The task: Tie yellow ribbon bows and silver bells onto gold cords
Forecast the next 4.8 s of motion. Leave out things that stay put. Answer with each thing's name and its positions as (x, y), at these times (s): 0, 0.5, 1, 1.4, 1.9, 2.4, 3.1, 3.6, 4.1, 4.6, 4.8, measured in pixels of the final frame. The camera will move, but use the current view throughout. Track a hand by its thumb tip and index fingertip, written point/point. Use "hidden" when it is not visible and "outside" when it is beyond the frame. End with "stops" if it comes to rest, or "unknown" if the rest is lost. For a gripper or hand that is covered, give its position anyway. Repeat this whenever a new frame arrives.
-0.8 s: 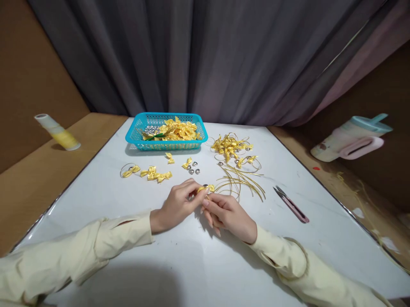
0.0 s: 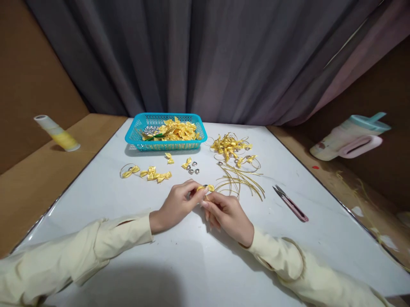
yellow bow with silver bell and cord loop: (206, 188) (202, 186) (203, 190) (210, 201) (215, 215) (214, 215) (214, 215) (214, 220) (213, 214) (211, 210) (212, 211)
left hand: (204, 190)/(200, 200) (203, 186)/(198, 198) (206, 189)/(198, 200) (211, 202)/(203, 213) (213, 212)/(205, 221) (217, 216)/(207, 225) (216, 214)/(208, 223) (218, 218)/(207, 225) (213, 210)/(203, 219) (210, 205)/(197, 211) (210, 205)/(198, 212)
right hand: (201, 200)/(208, 215) (208, 199)/(217, 191) (209, 196)/(210, 201) (213, 188)/(215, 186) (205, 204)/(205, 182) (211, 190)/(214, 179) (217, 211)/(208, 193) (214, 219)/(209, 208) (213, 213)/(210, 217) stops

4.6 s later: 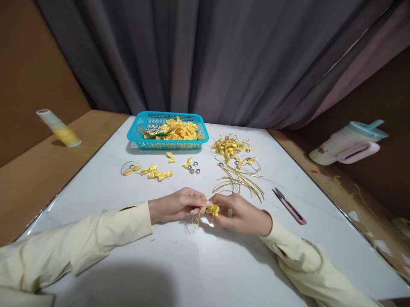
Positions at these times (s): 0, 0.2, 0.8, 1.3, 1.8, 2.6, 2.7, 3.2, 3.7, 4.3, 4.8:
yellow bow with silver bell and cord loop: (212, 210) (212, 211) (212, 210) (212, 215) (214, 223) (212, 229) (212, 232) (211, 226) (213, 225) (213, 222) (213, 221)
length of gold cord: hidden hidden hidden (211, 198) (216, 194) (214, 195) (214, 195) (215, 196) (216, 198) (224, 206) (215, 204)
left hand: (211, 204)/(198, 210) (212, 204)/(199, 211) (211, 204)/(197, 211) (213, 208)/(199, 213) (216, 218)/(204, 225) (216, 228)/(202, 233) (216, 228)/(202, 233) (215, 223)/(202, 229) (217, 221)/(202, 227) (218, 219)/(205, 226) (216, 217)/(204, 223)
right hand: (210, 216)/(209, 214) (213, 215)/(210, 214) (213, 205)/(209, 206) (221, 194)/(214, 192) (227, 180)/(226, 183) (230, 177)/(230, 181) (229, 179)/(230, 183) (221, 226)/(204, 208) (224, 207)/(216, 213) (231, 206)/(222, 191) (229, 181)/(215, 195)

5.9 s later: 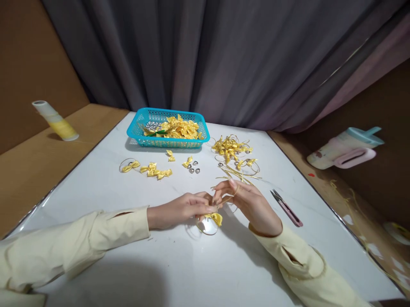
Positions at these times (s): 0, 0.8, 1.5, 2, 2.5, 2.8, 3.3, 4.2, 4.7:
yellow bow with silver bell and cord loop: (214, 218) (205, 216) (199, 201) (197, 196) (197, 193) stops
pink thread snips: (287, 209) (287, 209) (287, 209) (278, 201) (244, 208) (212, 194) stops
length of gold cord: (223, 202) (219, 192) (220, 193) (213, 199) (214, 199) (207, 204) (204, 205) hidden hidden
left hand: (218, 208)/(212, 220) (209, 204)/(215, 205) (207, 189)/(217, 200) (208, 189)/(218, 189) (205, 181)/(214, 184) (205, 179)/(213, 183) (205, 180)/(213, 182) (204, 181)/(212, 184) (202, 177)/(210, 181)
right hand: (229, 179)/(217, 190) (220, 178)/(217, 192) (266, 191)/(269, 190) (284, 205)/(281, 211) (251, 202)/(244, 206) (208, 197)/(210, 203) (204, 193)/(203, 202) (204, 194)/(204, 203) (206, 194)/(207, 204)

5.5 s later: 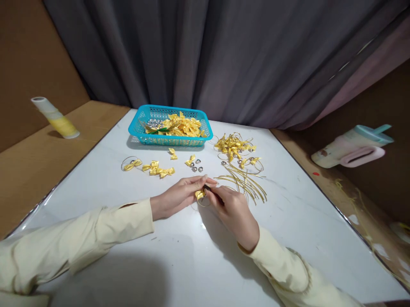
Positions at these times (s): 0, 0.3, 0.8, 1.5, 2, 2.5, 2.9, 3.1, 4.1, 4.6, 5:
yellow bow with silver bell and cord loop: (200, 195) (206, 208) (206, 208) (206, 208) (206, 208) (206, 208) (206, 208) (206, 208) (199, 205) (200, 196) (199, 199)
pink thread snips: (215, 194) (238, 199) (257, 189) (262, 199) stops
left hand: (208, 178)/(217, 182) (209, 181)/(210, 194) (193, 202)/(227, 211) (196, 235)/(230, 245) (203, 243)/(232, 244) (198, 239)/(229, 248) (198, 236)/(199, 218) (197, 215)/(204, 198) (208, 187)/(208, 207) (203, 193)/(204, 194) (203, 200)/(204, 203)
right hand: (210, 191)/(206, 196) (231, 196)/(237, 209) (251, 188)/(255, 191) (228, 241)/(217, 267) (223, 231)/(209, 261) (219, 228)/(201, 261) (205, 218)/(218, 238) (209, 197)/(206, 210) (210, 202)/(203, 202) (208, 207)/(207, 187) (213, 192)/(205, 192)

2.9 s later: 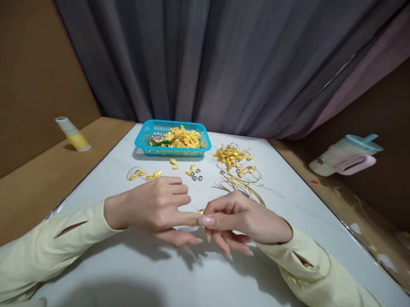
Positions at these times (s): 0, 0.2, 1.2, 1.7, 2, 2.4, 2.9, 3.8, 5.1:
yellow bow with silver bell and cord loop: (202, 211) (202, 211) (198, 211) (198, 203) (198, 205) (197, 206) (197, 203) (191, 201) (193, 197)
left hand: (195, 238)/(197, 222) (194, 219)/(201, 204) (205, 194)/(206, 213) (201, 199)/(202, 200) (201, 206)/(202, 209) (200, 210)/(201, 208) (198, 209)/(197, 203) (191, 204)/(189, 199) (193, 202)/(192, 196)
right hand: (200, 218)/(212, 238) (205, 201)/(203, 214) (208, 209)/(201, 209) (205, 212)/(205, 194) (210, 199)/(203, 199) (207, 199)/(198, 193) (209, 200)/(202, 205) (206, 204)/(204, 205) (214, 199)/(215, 207)

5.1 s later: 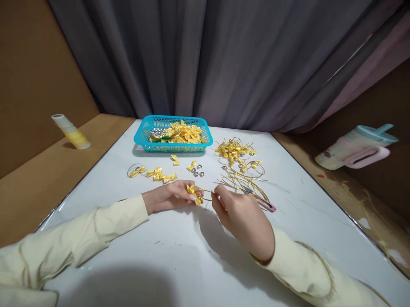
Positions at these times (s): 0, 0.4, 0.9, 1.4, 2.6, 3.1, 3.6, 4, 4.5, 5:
yellow bow with silver bell and cord loop: (195, 194) (220, 183) hidden hidden hidden hidden hidden hidden hidden hidden
length of gold cord: hidden (210, 198) (210, 198) (210, 198) (210, 198) (207, 213) (206, 222) (205, 219) stops
left hand: (194, 199)/(193, 193) (200, 192)/(208, 190) (201, 195)/(206, 197) (201, 197)/(205, 198) (193, 206)/(185, 214) (201, 190)/(201, 216) (208, 205)/(204, 216) (208, 218)/(203, 226) (204, 217)/(209, 221) (203, 219)/(215, 213)
right hand: (217, 196)/(218, 203) (234, 169)/(232, 176) (239, 134)/(243, 136) (247, 198)/(245, 215) (203, 216)/(205, 209) (211, 204)/(214, 209) (212, 221)/(210, 219) (206, 215)/(198, 200) (208, 213)/(204, 207) (212, 209)/(207, 209)

